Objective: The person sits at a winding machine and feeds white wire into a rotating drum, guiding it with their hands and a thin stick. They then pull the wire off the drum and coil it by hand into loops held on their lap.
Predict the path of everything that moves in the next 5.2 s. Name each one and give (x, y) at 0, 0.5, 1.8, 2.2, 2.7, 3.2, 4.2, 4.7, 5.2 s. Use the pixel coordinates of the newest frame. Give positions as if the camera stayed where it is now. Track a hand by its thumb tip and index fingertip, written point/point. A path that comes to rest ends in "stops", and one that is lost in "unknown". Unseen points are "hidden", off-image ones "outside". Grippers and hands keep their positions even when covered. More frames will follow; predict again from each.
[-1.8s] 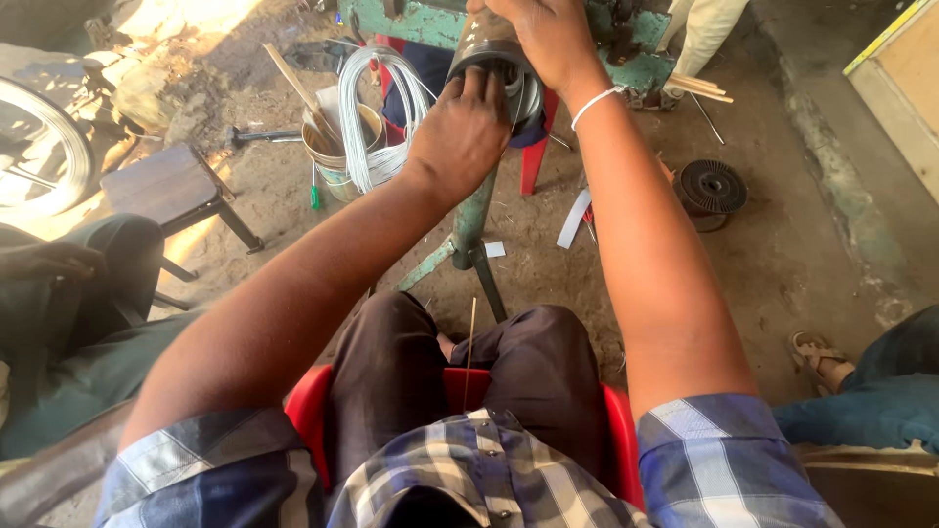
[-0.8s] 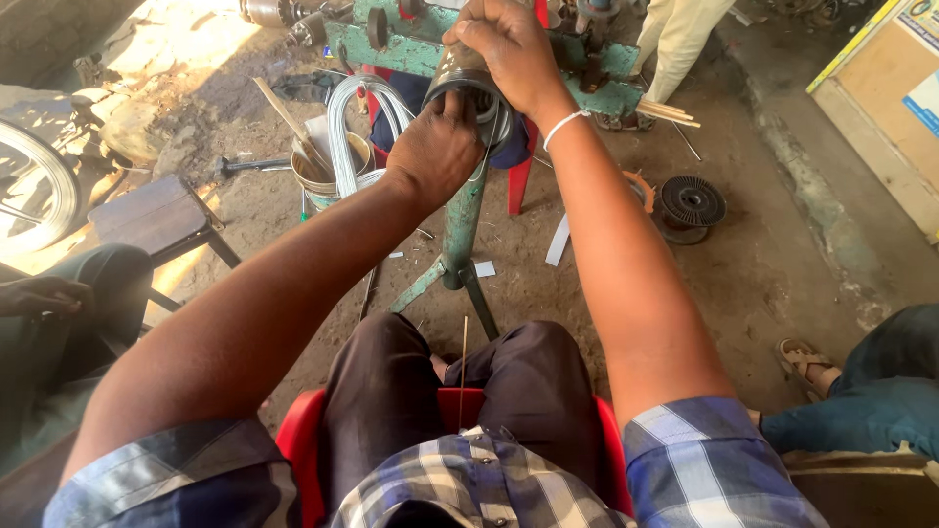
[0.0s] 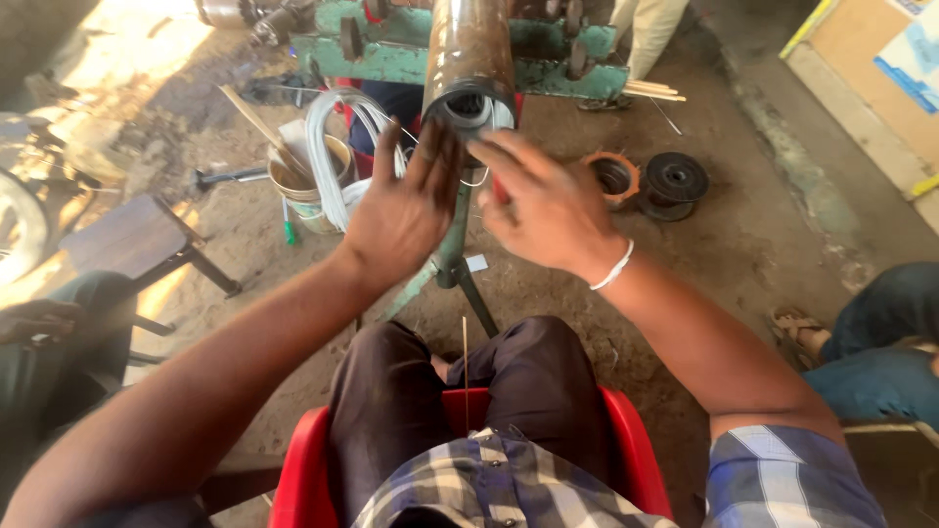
rusty cylindrical motor drum: (469, 62) (469, 62) (469, 62) (469, 62) (469, 62) (469, 62) (469, 62) (469, 62) (467, 83)
left hand: (443, 200)/(458, 141) (444, 188)/(463, 155) (444, 169)/(445, 158) (438, 186)/(429, 158) (441, 188)/(437, 158) (433, 162)/(426, 145) (463, 161)/(465, 118) (457, 178)/(463, 124) (430, 133)/(434, 56)
right hand: (490, 191)/(484, 143) (482, 205)/(486, 149) (466, 196)/(477, 179) (450, 189)/(455, 181) (466, 182)/(459, 172) (478, 185)/(492, 118) (498, 156)/(495, 133) (481, 190)/(482, 109) (507, 124)/(531, 59)

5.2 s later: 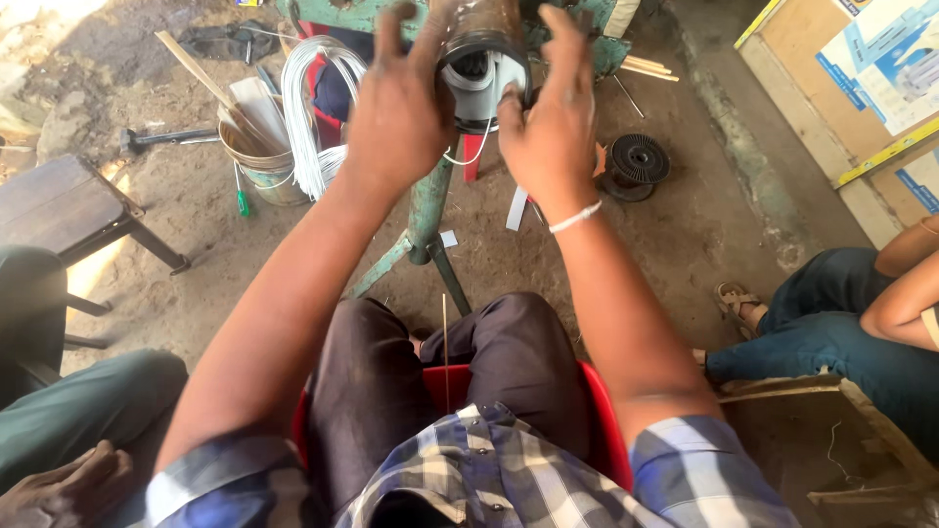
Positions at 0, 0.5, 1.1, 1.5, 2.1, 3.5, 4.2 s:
rusty cylindrical motor drum: (481, 47) (499, 52) (480, 42) (480, 42) (480, 42) (486, 44) (472, 28)
left hand: (435, 99)/(445, 14) (458, 91)/(467, 5) (449, 148)/(454, 111) (452, 143)/(459, 101) (451, 162)/(411, 108) (383, 59)/(411, 79) (358, 329)/(352, 321)
right hand: (516, 94)/(548, 26) (519, 71)/(547, 16) (509, 133)/(498, 80) (505, 137)/(499, 106) (480, 297)/(479, 275) (469, 336)/(465, 321) (466, 331)/(466, 319)

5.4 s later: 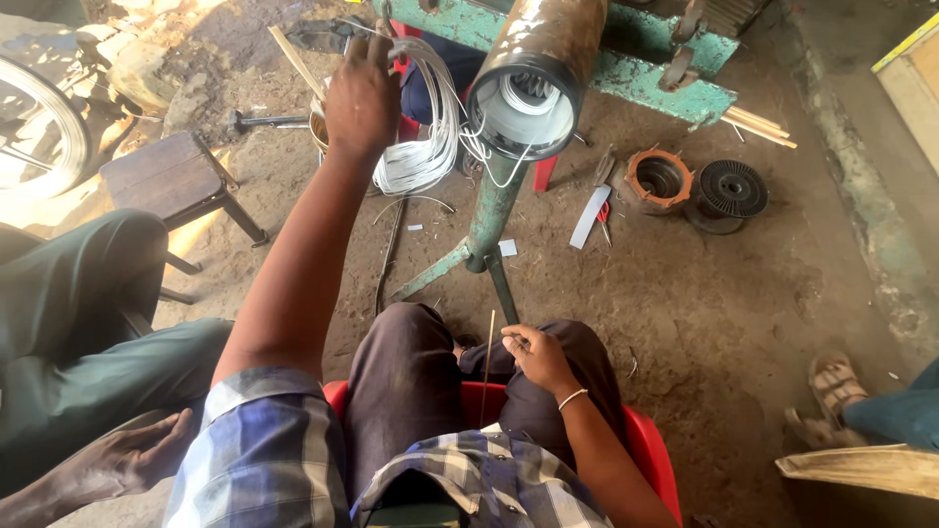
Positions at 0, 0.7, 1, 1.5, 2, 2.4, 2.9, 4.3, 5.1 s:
white wire coil: hidden (346, 83) (469, 194) (472, 272) (512, 280) (534, 339) (519, 336) (545, 350) (527, 330)
white wire coil: hidden hidden hidden (444, 155) (405, 174) (418, 290) (398, 286) (440, 280) (435, 186)
left hand: (397, 64)/(393, 53) (401, 107)/(396, 100) (458, 223)/(463, 205) (513, 315)/(516, 299) (426, 271)/(405, 231) (382, 275)/(374, 244) (343, 272)/(335, 245) (406, 253)/(401, 250) (401, 129)/(405, 119)
right hand: (505, 340)/(504, 332) (507, 340)/(506, 332) (502, 314)/(496, 303) (433, 161)/(457, 142) (456, 141)/(454, 155) (399, 271)/(415, 263) (438, 238)/(442, 245) (443, 220)/(462, 244) (464, 147)/(476, 135)

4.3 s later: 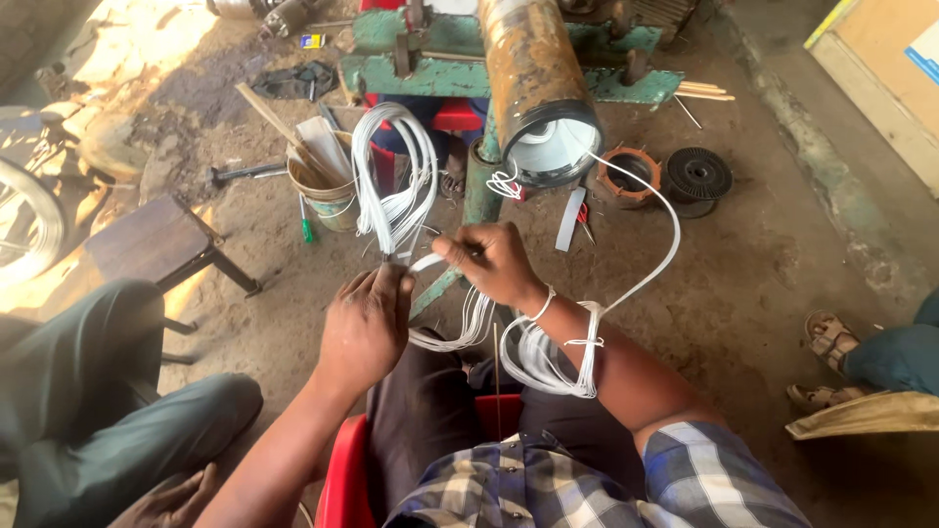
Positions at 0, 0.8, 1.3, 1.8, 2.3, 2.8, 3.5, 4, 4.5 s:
white wire coil: (552, 352) (532, 336) (563, 366) (607, 454) (549, 323) (573, 433) (592, 425) (608, 424) (509, 359)
white wire coil: (445, 301) (426, 214) (409, 175) hidden hidden hidden hidden hidden hidden
left hand: (410, 281)/(404, 279) (387, 167)/(390, 157) (411, 173)/(414, 155) (633, 457)/(652, 437) (748, 391)/(791, 392) (609, 374)/(618, 347) (605, 404)/(602, 368) (621, 413)/(630, 371) (427, 334)/(466, 261)
right hand: (439, 245)/(459, 264) (447, 175)/(456, 162) (409, 313)/(403, 299) outside (793, 317)/(712, 279) (629, 357)/(616, 327) (642, 379)/(626, 344) (655, 357)/(660, 263) (585, 423)/(614, 332)

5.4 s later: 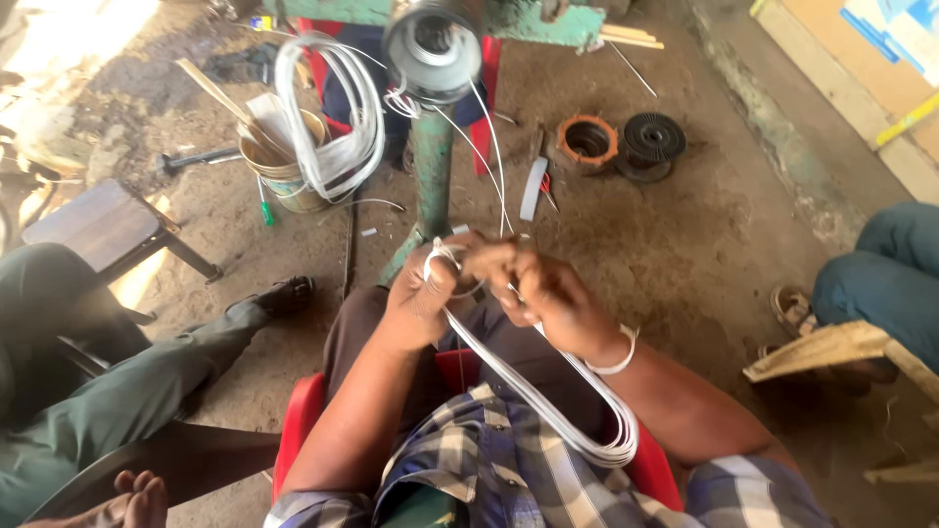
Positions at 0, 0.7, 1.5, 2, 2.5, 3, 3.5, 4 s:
white wire coil: (531, 367) (476, 319) (449, 303) (441, 293) (444, 297) (494, 299) (510, 314) (443, 312)
left hand: (440, 270)/(513, 259) (420, 298)/(468, 273) (344, 288)/(399, 250) (300, 229)/(356, 181) (335, 231)/(392, 193) (424, 280)/(468, 221) (458, 315)/(475, 264) (370, 284)/(406, 246)
right hand: (525, 273)/(485, 276) (531, 298)/(491, 306) (531, 285)/(517, 315) (521, 365)/(513, 318) (513, 358)/(518, 337) (501, 376)/(492, 339) (514, 342)/(494, 350) (497, 363)/(509, 312)

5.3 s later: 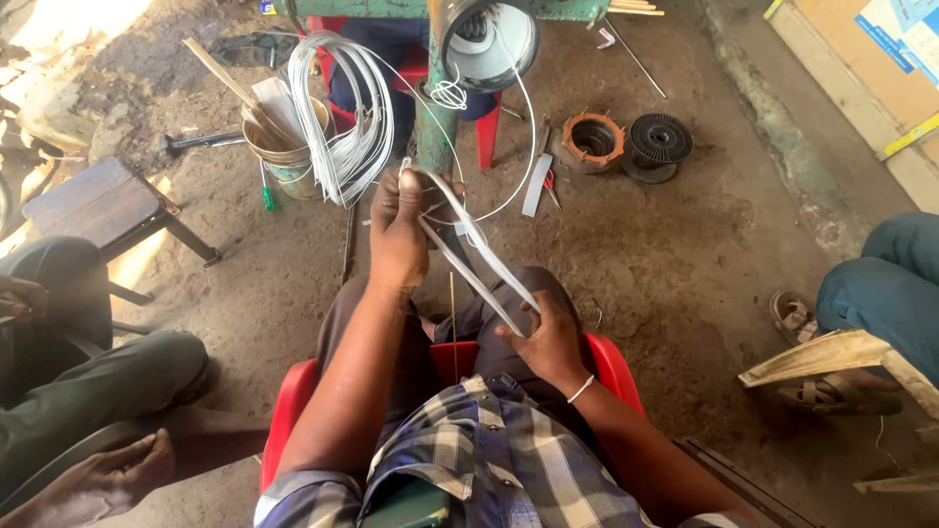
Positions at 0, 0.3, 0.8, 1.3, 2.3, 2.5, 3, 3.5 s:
white wire coil: (469, 249) (474, 268) (514, 297) (530, 278) (490, 286) (504, 281) (571, 246) (528, 252)
left hand: (408, 176)/(429, 180) (466, 207)/(469, 211) (529, 237)/(524, 233) (495, 250)/(490, 259) (547, 253)/(532, 263) (551, 254)/(540, 262) (520, 287)/(501, 296) (448, 297)/(439, 287)
right hand: (497, 333)/(525, 307) (529, 296)/(550, 239) (559, 226)/(537, 230) (611, 212)/(588, 226) (579, 221)/(563, 231) (602, 206)/(588, 227) (654, 176)/(636, 198) (648, 176)/(624, 202)

